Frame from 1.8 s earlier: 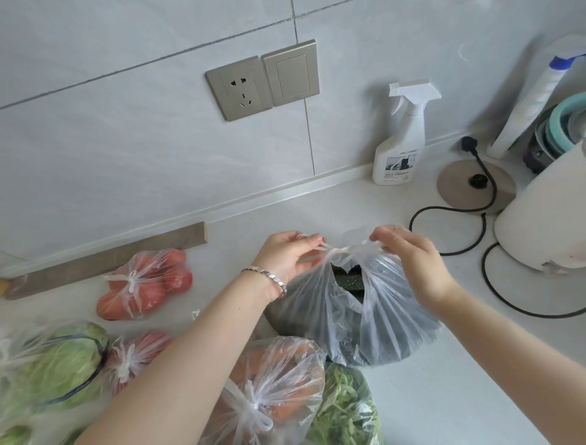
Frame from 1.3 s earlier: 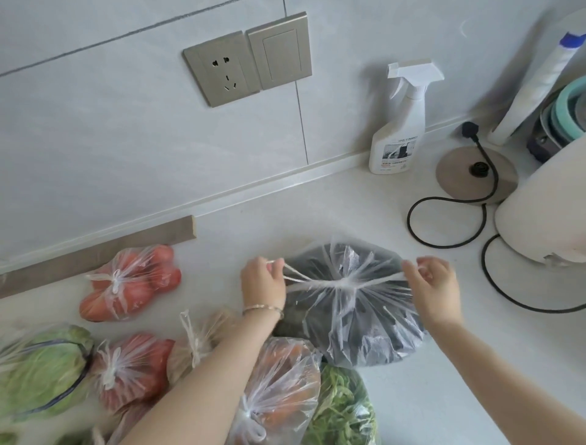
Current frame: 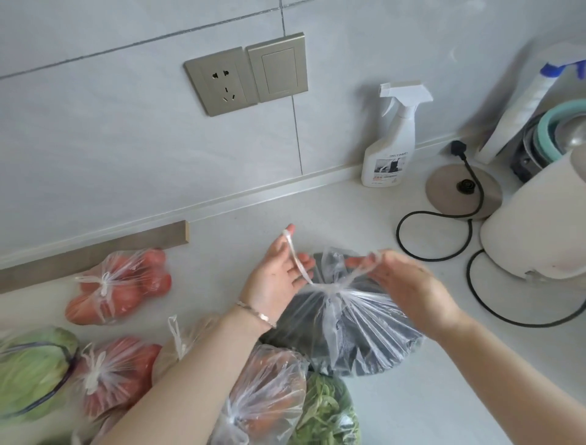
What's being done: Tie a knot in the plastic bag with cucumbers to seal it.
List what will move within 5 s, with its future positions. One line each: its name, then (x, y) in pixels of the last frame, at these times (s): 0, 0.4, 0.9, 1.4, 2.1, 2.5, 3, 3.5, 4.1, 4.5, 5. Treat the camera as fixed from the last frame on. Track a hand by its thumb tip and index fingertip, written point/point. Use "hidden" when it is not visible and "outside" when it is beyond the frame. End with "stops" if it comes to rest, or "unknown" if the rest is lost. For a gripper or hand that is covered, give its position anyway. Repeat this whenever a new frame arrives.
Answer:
left hand: (292, 241)/(300, 224) (299, 269)/(307, 253) (338, 275)/(331, 249) (322, 259)/(320, 251) (346, 256)/(354, 247) (322, 279)/(325, 277) (323, 291)/(322, 292) (319, 288)/(317, 295) (316, 289)/(317, 290) (321, 289)/(323, 287) (316, 291)/(321, 294)
right hand: (374, 258)/(348, 269) (370, 280)/(362, 284) (342, 246)/(341, 240) (330, 278)/(322, 290) (314, 283)/(331, 304) (324, 272)/(318, 289) (330, 277)/(324, 291) (322, 295)/(317, 285) (321, 294)/(319, 291) (327, 304)/(318, 300) (327, 307)/(314, 298)

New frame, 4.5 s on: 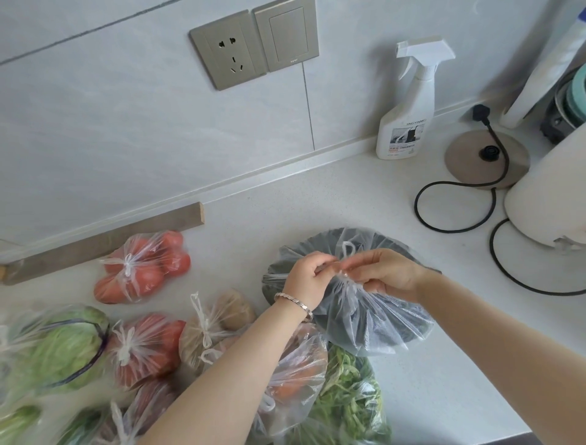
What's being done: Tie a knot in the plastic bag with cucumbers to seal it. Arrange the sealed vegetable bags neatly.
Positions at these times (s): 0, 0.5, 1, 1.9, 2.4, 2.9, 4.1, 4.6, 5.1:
large bag of dark cucumbers: (353, 292) (355, 288) (356, 288) (347, 263) stops
bag of cabbages: (53, 351) (53, 351) (53, 351) (53, 351) (53, 351) (52, 349) outside outside outside
small bag of tomatoes: (146, 349) (146, 349) (146, 349) (146, 349) (146, 349) (142, 353) (36, 367) (15, 308) (8, 297)
left hand: (339, 262)/(340, 260) (334, 264)/(338, 267) (342, 267)/(342, 275) (226, 285)/(234, 297) outside outside outside outside outside
right hand: (346, 277)/(336, 272) (345, 279)/(332, 271) (345, 280)/(345, 279) (273, 274)/(274, 273) (71, 400)/(91, 387) (114, 360)/(116, 335) (11, 354)/outside outside outside

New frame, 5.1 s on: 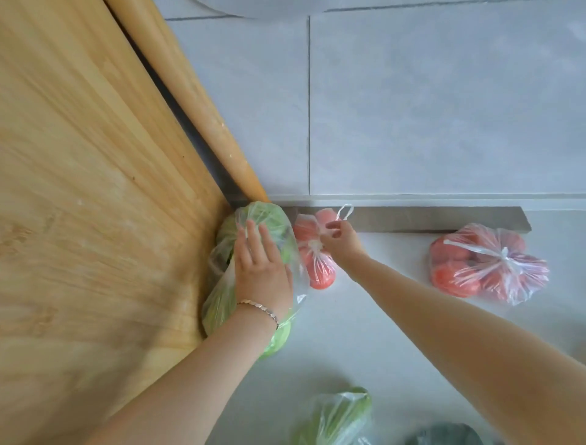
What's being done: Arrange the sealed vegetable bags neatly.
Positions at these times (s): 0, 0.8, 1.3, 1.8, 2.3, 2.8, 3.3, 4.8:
larger bag of tomatoes: (488, 263) (481, 272) (398, 252) (380, 251) (386, 252) stops
bag of pale green squash: (334, 418) (334, 418) (334, 418) (334, 418) outside outside outside outside
slim bag of dark green vegetables: (444, 435) (444, 435) (444, 435) (444, 435) outside outside outside (279, 420)
left hand: (286, 270)/(258, 233) (299, 304)/(291, 266) (300, 302)/(293, 265) (296, 307)/(292, 270) outside/(315, 441) outside (192, 429)/(186, 416) (346, 402)/(350, 371)
right hand: (319, 234)/(325, 227) (495, 267)/(500, 271) (409, 237)/(419, 244) (392, 256)/(391, 248) outside outside (318, 418)/(340, 406) outside

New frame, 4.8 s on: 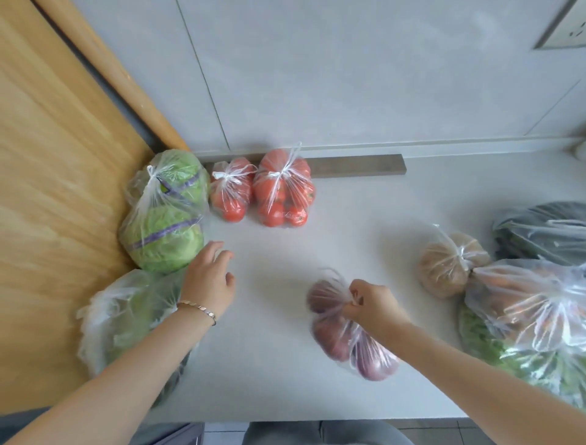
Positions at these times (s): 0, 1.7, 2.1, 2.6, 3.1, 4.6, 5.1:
bag of red onions: (348, 328) (234, 249) (231, 246) (227, 253) stops
bag of potatoes: (452, 264) (392, 267) (346, 258) (291, 247) stops
bag of carrots: (531, 303) (531, 303) (531, 303) (531, 303) (508, 291) (242, 348) (262, 326)
bag of green peppers: (522, 358) (522, 358) (522, 358) (522, 358) (521, 356) (374, 289) (354, 187)
left hand: (223, 278)/(230, 258) (256, 270)/(255, 241) (253, 269)/(250, 240) (351, 242)/(349, 235) (522, 291)/(509, 267) (242, 313)/(259, 306) (306, 254)/(302, 227)
right hand: (348, 309)/(359, 306) (384, 242)/(384, 243) unknown

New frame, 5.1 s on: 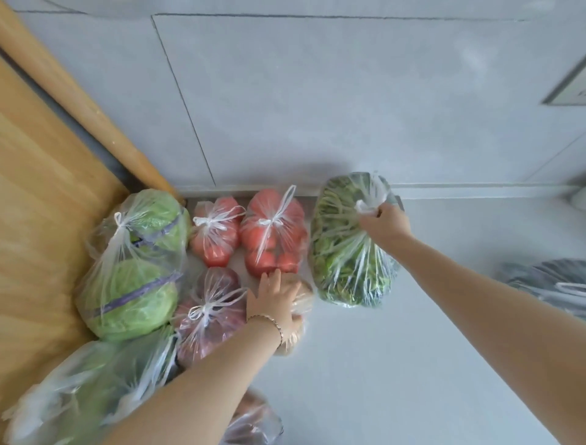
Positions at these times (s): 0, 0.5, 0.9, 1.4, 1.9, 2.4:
large bag of dark cucumbers: (549, 283) (549, 283) (549, 283) (574, 324) (461, 412) (365, 389)
bag of green peppers: (355, 240) (342, 227) stops
left hand: (301, 315)/(297, 280) (298, 300)/(294, 279) (385, 292)/(377, 292) (402, 314)/(399, 318) (336, 317)/(334, 310) (274, 322)/(280, 313)
right hand: (359, 205)/(374, 224) (396, 233)/(394, 220) (578, 314)/outside outside (497, 368)/(514, 396) (371, 342)/(369, 359)

